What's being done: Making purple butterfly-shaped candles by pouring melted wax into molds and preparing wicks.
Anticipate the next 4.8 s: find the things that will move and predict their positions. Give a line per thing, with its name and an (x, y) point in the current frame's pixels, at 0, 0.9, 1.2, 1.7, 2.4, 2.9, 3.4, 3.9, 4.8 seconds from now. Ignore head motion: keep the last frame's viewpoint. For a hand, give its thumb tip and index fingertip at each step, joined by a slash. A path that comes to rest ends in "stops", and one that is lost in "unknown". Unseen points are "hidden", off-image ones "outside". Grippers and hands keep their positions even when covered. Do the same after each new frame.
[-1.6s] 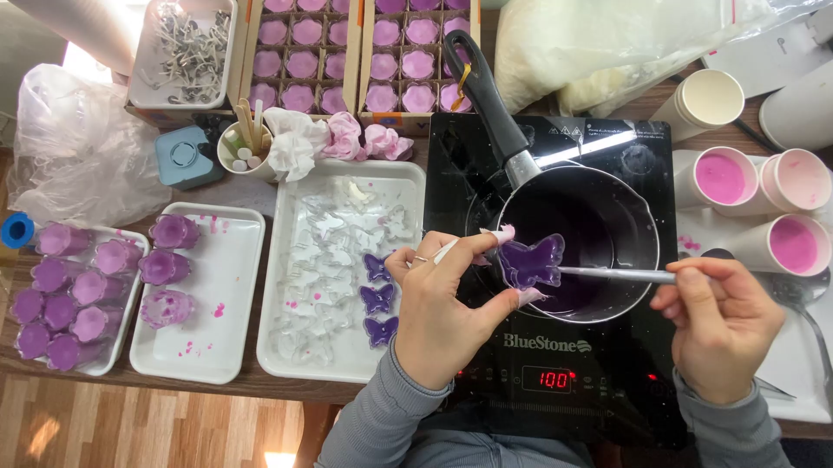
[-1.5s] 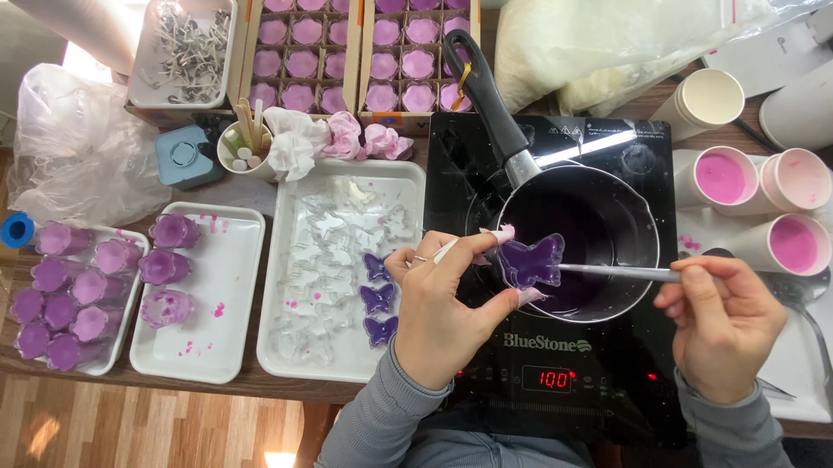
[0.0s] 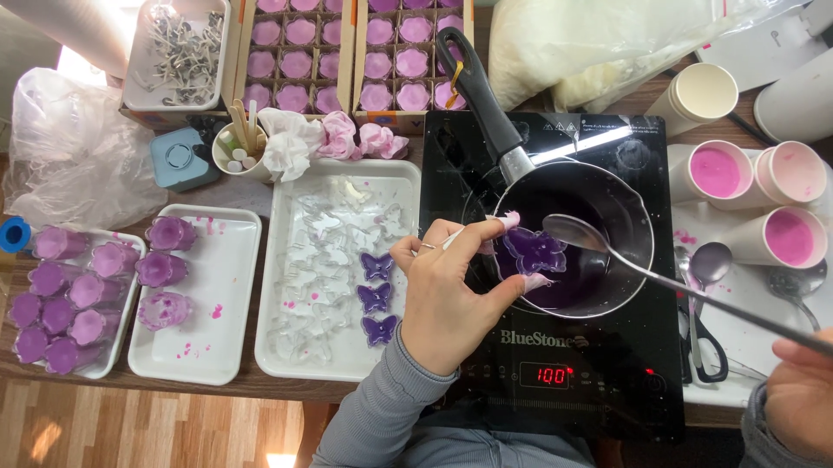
long metal spoon: (677, 286) (630, 256) (611, 258) stops
clear butterfly-shaped mold: (531, 254) (529, 260) (522, 275) (493, 320) (398, 383) (353, 383) (357, 381) (364, 373) (368, 366)
left hand: (540, 287)/(512, 223) (530, 300)/(505, 239) (521, 318)/(494, 255) (486, 366)/(455, 307) (384, 426)/(354, 375) (338, 418)/(317, 372) (341, 410)/(326, 369) (345, 402)/(333, 358) (346, 392)/(337, 353)
right hand: (804, 361)/(785, 355) (703, 261)/(696, 264) (667, 275)/(675, 274) (615, 347)/(646, 330) (402, 426)/(391, 374) (358, 418)/(348, 375) (356, 410)/(352, 374) (369, 401)/(362, 368) (373, 389)/(375, 368)

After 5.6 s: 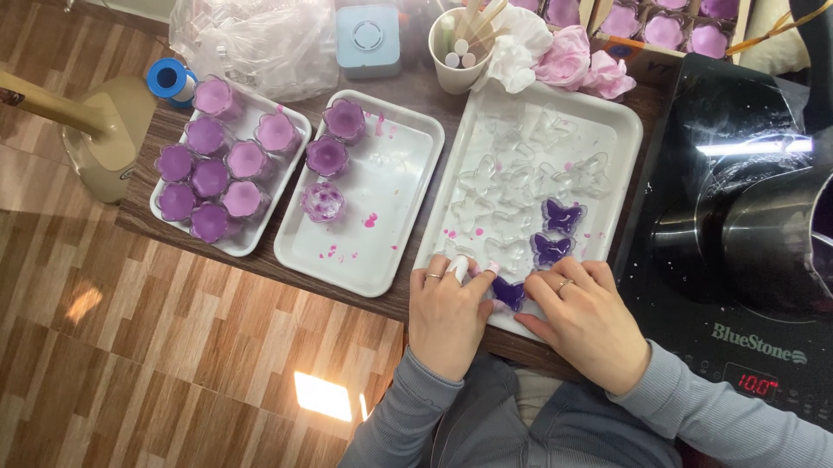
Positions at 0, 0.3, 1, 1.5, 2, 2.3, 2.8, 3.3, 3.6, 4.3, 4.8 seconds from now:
long metal spoon: (824, 238) (824, 238) (824, 238) (824, 238) (824, 238) (824, 238) (824, 238) (824, 238) (824, 238) (824, 238) (805, 250)
clear butterfly-shaped mold: (509, 222) (509, 222) (509, 222) (509, 222) (509, 216) (509, 216) (514, 216) (563, 219) (686, 296) outside outside
left hand: (496, 304)/(491, 269) (487, 277)/(476, 247) (490, 268)/(476, 234) (492, 262)/(481, 225) (496, 249)/(493, 218) (495, 237)/(492, 222) (505, 235)/(496, 214) (545, 252)/(536, 185) (633, 315)/(636, 245) (829, 380)/outside (823, 346)/(817, 275)
right hand: (520, 316)/(531, 289) (521, 283)/(527, 259) (512, 273)/(519, 241) (537, 228)/(524, 216) (523, 219)/(521, 204) (521, 213)/(526, 202) (528, 206)/(528, 204) (559, 211)/(561, 203) (655, 293)/(661, 266) outside outside

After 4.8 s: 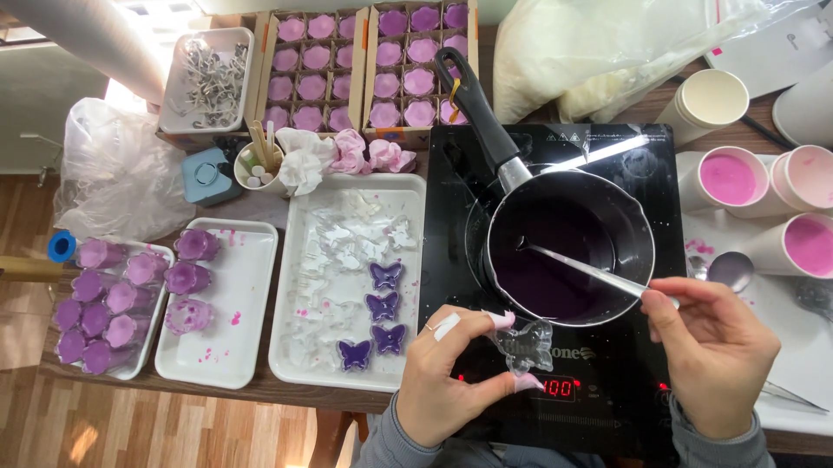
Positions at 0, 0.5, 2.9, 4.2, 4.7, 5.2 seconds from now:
long metal spoon: (599, 273) (622, 262) (696, 282) (626, 259) (703, 242) (691, 277)
clear butterfly-shaped mold: (525, 347) (498, 345) (521, 270) (505, 263) (523, 243) (526, 245)
left hand: (529, 381)/(503, 321) (502, 382)/(478, 317) (527, 309)/(501, 243) (512, 303)/(482, 244) (526, 277)/(502, 218) (533, 276)/(512, 218)
right hand: (653, 295)/(659, 285) (697, 292)/(706, 289) outside/(828, 354) (732, 264)/(728, 271) outside/(823, 299) outside/(827, 314)

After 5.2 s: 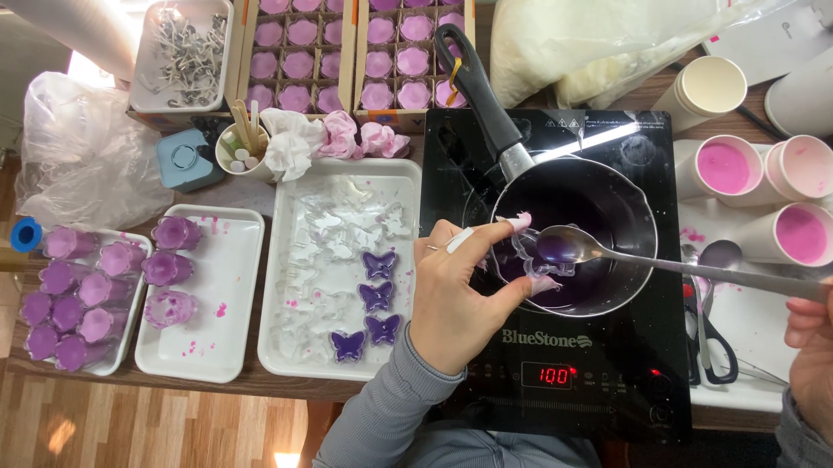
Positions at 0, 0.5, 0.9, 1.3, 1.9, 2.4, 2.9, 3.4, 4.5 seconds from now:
long metal spoon: (683, 268) (684, 282) (624, 247) (600, 269) (664, 233) (678, 250) (679, 294) hidden (614, 244)
clear butterfly-shaped mold: (541, 255) (537, 263) (505, 263) (499, 262) (525, 264) (552, 254) (544, 252) (538, 256) (525, 257)
left hand: (548, 287)/(526, 225) (544, 297)/(520, 232) (512, 302)/(476, 239) (505, 300)/(469, 237) (527, 303)/(499, 239) (560, 288)/(534, 226) (549, 289)/(525, 227) (537, 297)/(515, 233) (529, 299)/(499, 239)
right hand: outside/(817, 308) outside/(818, 351) (727, 265)/(731, 264) (681, 267)/(680, 268) (805, 263)/(793, 270) (829, 275)/(816, 278) (826, 338)/(813, 343) unknown

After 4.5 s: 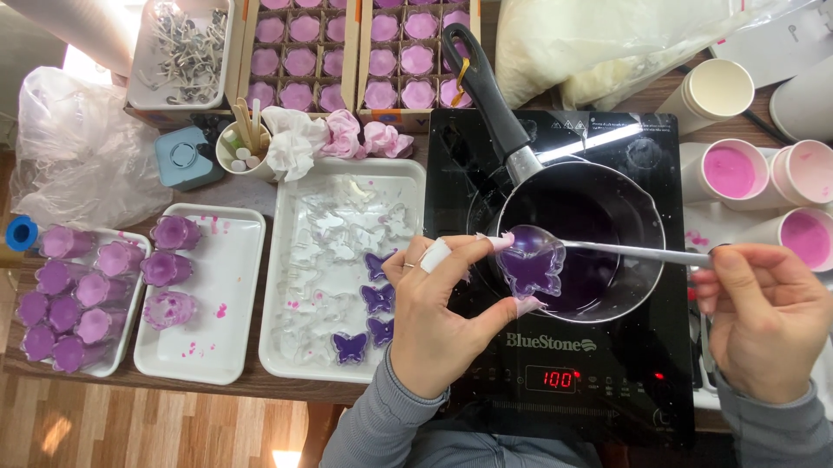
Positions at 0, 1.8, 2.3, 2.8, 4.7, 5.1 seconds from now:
long metal spoon: (618, 250) hidden (632, 242) (612, 252) (685, 227) (634, 244)
clear butterfly-shaped mold: (531, 266) (541, 258) (538, 255) (526, 247) (537, 251) (524, 259)
left hand: (534, 309)/(505, 247) (546, 293)/(522, 232) (540, 294)/(513, 232) (527, 285)/(501, 223) (539, 289)/(512, 227) (526, 299)/(496, 235)

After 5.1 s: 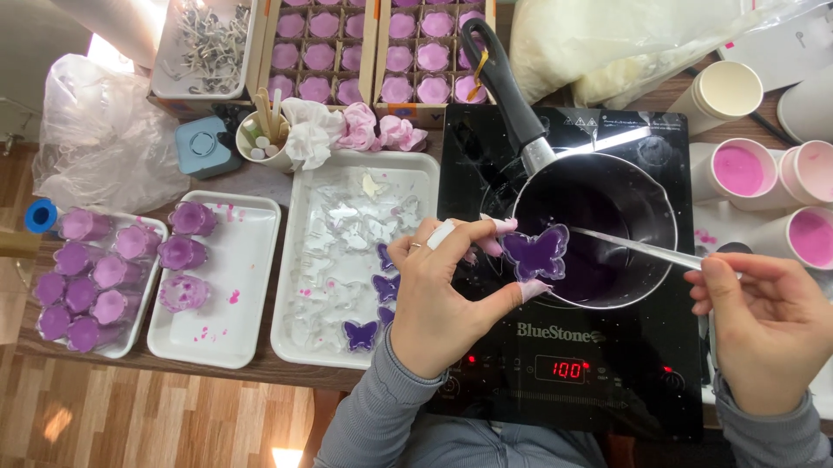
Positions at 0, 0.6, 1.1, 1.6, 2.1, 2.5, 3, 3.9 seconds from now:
clear butterfly-shaped mold: (536, 254) (462, 308) (387, 332) (346, 330) (345, 278) (361, 269) (366, 272) (371, 274)
left hand: (537, 292)/(509, 229) (465, 343)/(437, 281) (391, 364)/(365, 307) (360, 355)/(333, 305) (329, 312)/(313, 272) (353, 311)/(338, 283) (346, 308)/(334, 287) (339, 304)/(335, 287)
right hand: (716, 260)/(724, 263) (707, 306)/(722, 303) (419, 369)/(405, 316) (367, 359)/(350, 308) (361, 306)/(355, 265) (371, 293)/(371, 255) (379, 295)/(379, 260) (382, 293)/(380, 262)

